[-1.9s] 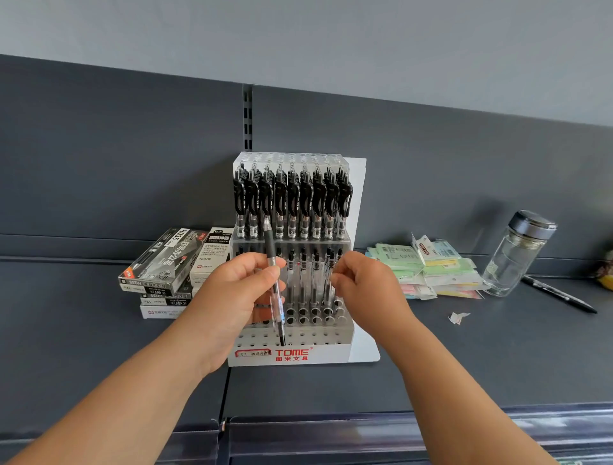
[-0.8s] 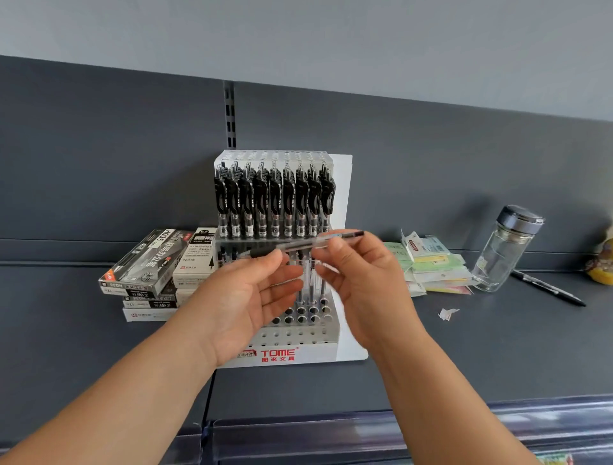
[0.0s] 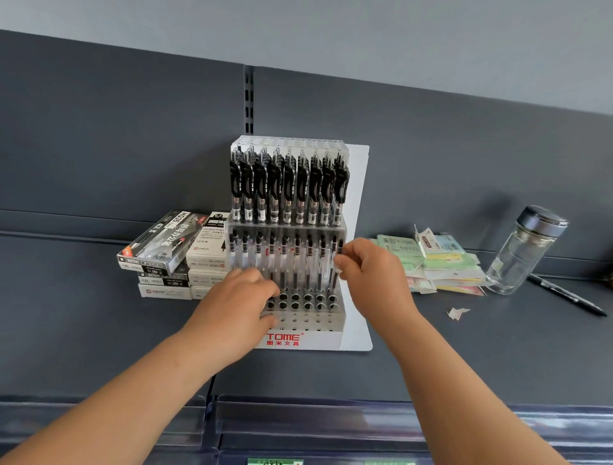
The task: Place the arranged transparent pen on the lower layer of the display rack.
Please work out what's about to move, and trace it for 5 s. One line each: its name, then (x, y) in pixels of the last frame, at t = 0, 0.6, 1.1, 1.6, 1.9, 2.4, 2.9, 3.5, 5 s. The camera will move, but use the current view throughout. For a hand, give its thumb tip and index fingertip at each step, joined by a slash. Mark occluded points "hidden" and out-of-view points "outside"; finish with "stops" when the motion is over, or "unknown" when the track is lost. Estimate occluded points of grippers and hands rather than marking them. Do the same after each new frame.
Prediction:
left hand: (287, 309)/(288, 276) (282, 310)/(277, 273) (124, 316)/(95, 247) outside unknown
right hand: (340, 254)/(339, 261) (341, 253)/(348, 240) (178, 307)/(194, 249) outside outside outside outside outside outside

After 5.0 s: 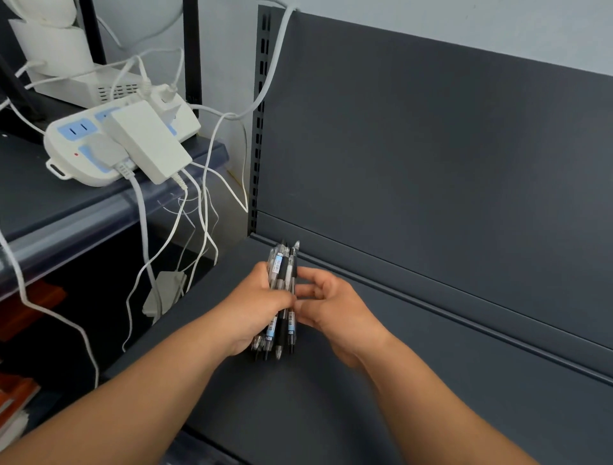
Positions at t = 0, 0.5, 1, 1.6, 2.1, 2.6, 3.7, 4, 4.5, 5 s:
bunch of transparent pens: (277, 300) (315, 300) (475, 364) outside hidden outside outside hidden hidden hidden
transparent pen with black grip: hidden (371, 299) (596, 382) outside hidden hidden hidden hidden hidden hidden
left hand: (293, 300)/(294, 270) (334, 300)/(334, 276) (506, 373)/(510, 345) outside unknown
right hand: (294, 308)/(284, 272) (370, 310)/(361, 291) (573, 382)/(570, 364) outside unknown

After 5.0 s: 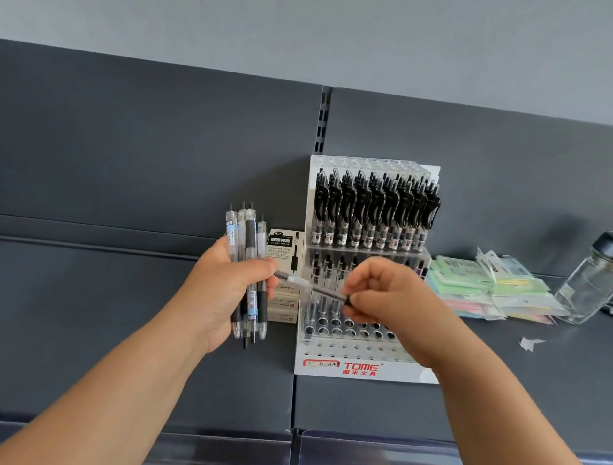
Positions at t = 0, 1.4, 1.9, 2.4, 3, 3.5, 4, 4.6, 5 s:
bunch of transparent pens: (246, 274) (269, 291) (286, 295) (274, 294) (277, 294) (301, 293) (283, 294) (294, 305) (297, 303)
transparent pen with black grip: (316, 289) (326, 296) (327, 298) (327, 299) (327, 299) (327, 299) (327, 299) (327, 299) hidden
transparent pen with black grip: hidden hidden (325, 279) (368, 272) (341, 298) stops
transparent pen with black grip: hidden hidden hidden hidden hidden (339, 268) (379, 274) (356, 297) (355, 300)
left hand: (277, 266)/(272, 251) (301, 288)/(298, 264) (326, 295)/(330, 265) (309, 286)/(306, 272) (314, 289)/(303, 274) (344, 293)/(341, 274) (315, 265)/(311, 275) (326, 285)/(327, 283) (332, 290)/(331, 281)
right hand: (353, 299)/(347, 288) (330, 285)/(329, 293) (336, 261)/(323, 249) (393, 241)/(392, 246) (346, 283)/(346, 290) (352, 253)/(348, 252) (395, 247)/(394, 251) (365, 266)/(367, 275) (405, 246)/(410, 245)

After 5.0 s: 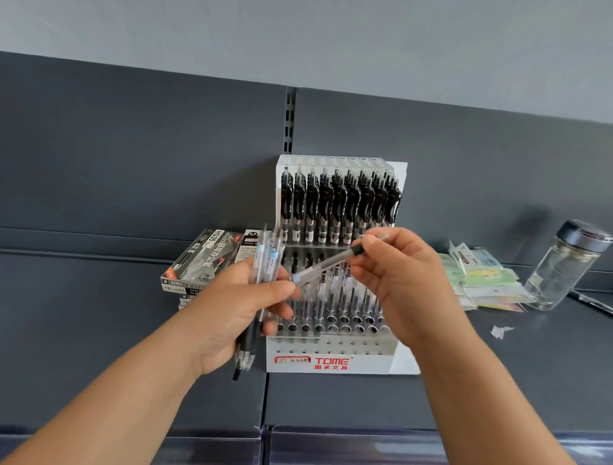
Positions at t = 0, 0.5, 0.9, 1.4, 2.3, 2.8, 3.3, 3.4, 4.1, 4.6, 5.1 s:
bunch of transparent pens: (258, 300) (278, 274) (268, 293) (274, 296) (297, 282) (295, 282) (296, 286) (296, 288) (299, 294) (307, 298) (302, 281)
transparent pen with black grip: (330, 262) (322, 279) (342, 280) (334, 294) stops
transparent pen with black grip: hidden hidden hidden hidden (351, 273) (376, 274) (349, 293) stops
transparent pen with black grip: hidden hidden hidden hidden hidden hidden hidden hidden hidden (328, 298) (392, 270)
left hand: (293, 286)/(291, 277) (313, 261)/(308, 265) (291, 267)/(288, 271) (294, 267)/(303, 263) (324, 267)/(323, 268) (317, 258)/(319, 266) (315, 267)/(325, 265) (316, 269)/(323, 272) (319, 269)/(330, 280) (336, 273)/(342, 280) (318, 266)/(324, 276)
right hand: (362, 239)/(365, 238) (315, 284)/(312, 284) (343, 261)/(345, 262) (338, 288)/(337, 293) (354, 277)/(349, 263) (369, 252)/(371, 243) (349, 289)/(350, 293) (350, 291)/(351, 298) (352, 289)/(354, 298) (351, 260)/(347, 271) (403, 244)/(397, 244)

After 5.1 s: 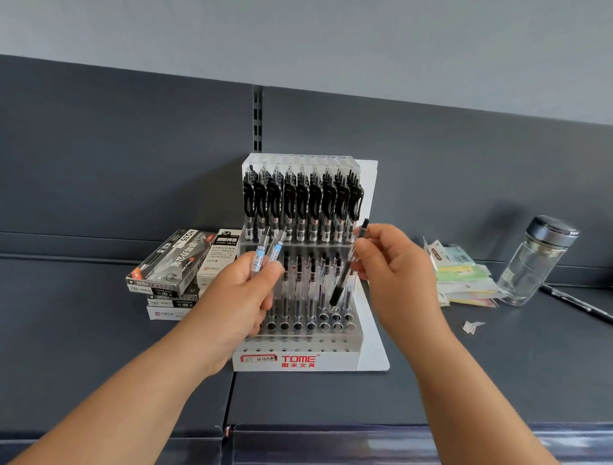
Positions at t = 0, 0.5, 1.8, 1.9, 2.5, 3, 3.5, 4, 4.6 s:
bunch of transparent pens: (260, 278) (267, 288) hidden hidden hidden hidden hidden hidden hidden
transparent pen with black grip: (349, 266) (326, 291) stops
transparent pen with black grip: hidden hidden (273, 296) (275, 295) (307, 301) (374, 278) (355, 296) stops
left hand: (276, 263)/(283, 273) (283, 273)/(293, 278) (276, 280)/(291, 291) (277, 281)/(294, 291) (329, 293)/(317, 285) (311, 331)/(304, 298) (295, 335)/(295, 302) (293, 332)/(295, 303) (276, 317)/(258, 300)
right hand: (359, 239)/(351, 239) (329, 281)/(333, 291) (346, 280)/(343, 285) (347, 281)/(345, 286) (328, 265)/(324, 273) (381, 257)/(382, 259) (360, 283)/(357, 290) (359, 282)/(358, 290) (358, 289)/(363, 276)

